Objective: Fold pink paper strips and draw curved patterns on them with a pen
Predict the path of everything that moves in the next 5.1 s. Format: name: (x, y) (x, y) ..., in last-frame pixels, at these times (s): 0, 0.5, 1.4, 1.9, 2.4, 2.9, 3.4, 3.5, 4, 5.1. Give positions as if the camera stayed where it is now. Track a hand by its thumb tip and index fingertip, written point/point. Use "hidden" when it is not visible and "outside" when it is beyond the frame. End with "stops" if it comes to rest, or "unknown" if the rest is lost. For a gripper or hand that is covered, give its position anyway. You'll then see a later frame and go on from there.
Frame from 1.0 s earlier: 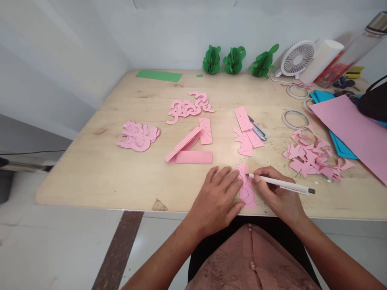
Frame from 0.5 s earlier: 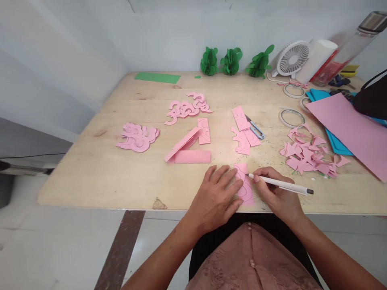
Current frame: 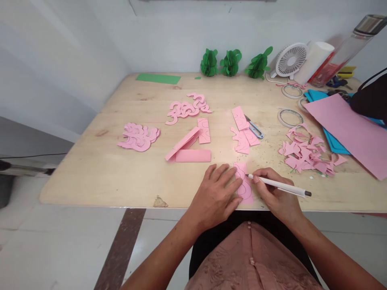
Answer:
white pen: (279, 184) (279, 189) (278, 185) (278, 185) (279, 185) (278, 185) (281, 187) (282, 188) (286, 193) (290, 199)
right hand: (254, 178)/(252, 179) (254, 182)/(251, 184) (253, 180)/(251, 184) (253, 181)/(251, 185) (254, 180)/(252, 184) (253, 181)/(252, 185) (255, 182)/(253, 185) (255, 182)/(254, 186) (259, 185)/(257, 189) (262, 190)/(260, 194)

